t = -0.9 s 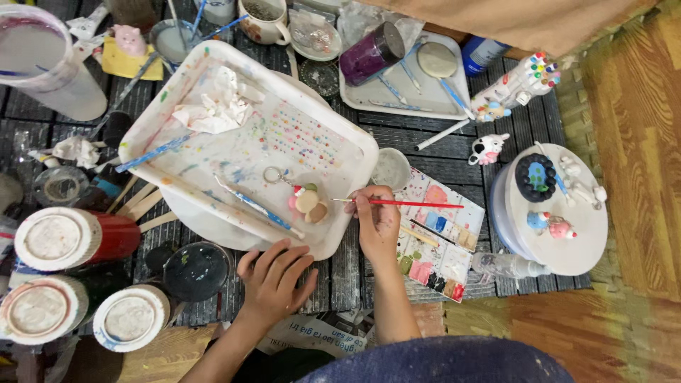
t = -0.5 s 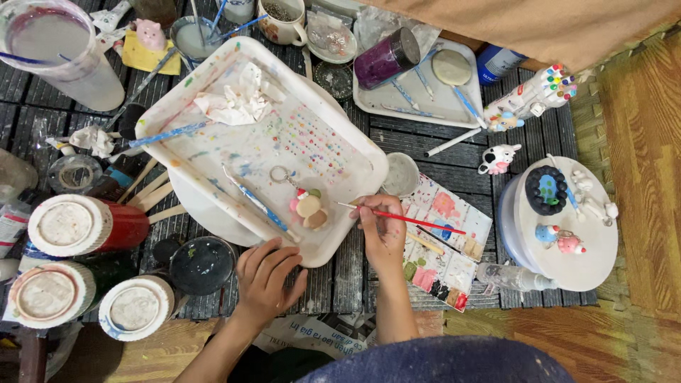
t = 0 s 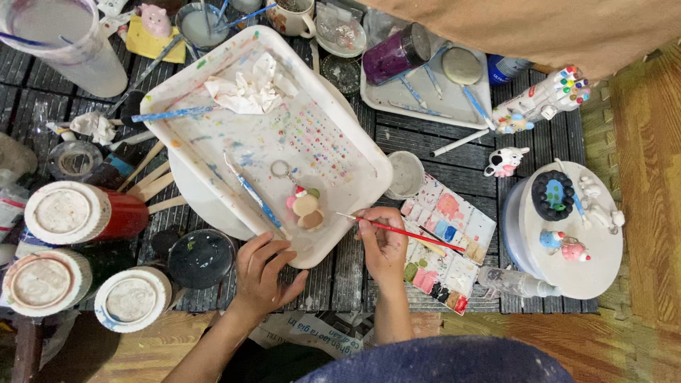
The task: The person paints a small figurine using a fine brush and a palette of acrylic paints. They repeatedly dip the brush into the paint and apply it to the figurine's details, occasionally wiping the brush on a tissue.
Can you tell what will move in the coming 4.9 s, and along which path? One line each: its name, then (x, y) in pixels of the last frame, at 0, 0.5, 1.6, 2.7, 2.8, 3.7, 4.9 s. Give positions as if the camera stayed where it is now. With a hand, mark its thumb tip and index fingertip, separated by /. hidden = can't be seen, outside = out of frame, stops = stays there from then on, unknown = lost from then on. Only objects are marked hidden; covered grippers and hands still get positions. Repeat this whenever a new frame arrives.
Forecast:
thin red paintbrush: (401, 232) (384, 217) stops
right hand: (364, 222)/(368, 216) (346, 213)/(345, 213) (345, 216)/(344, 212) (351, 216)/(349, 214) (348, 215)/(347, 215) (350, 213)/(347, 214) (344, 217)/(342, 217)

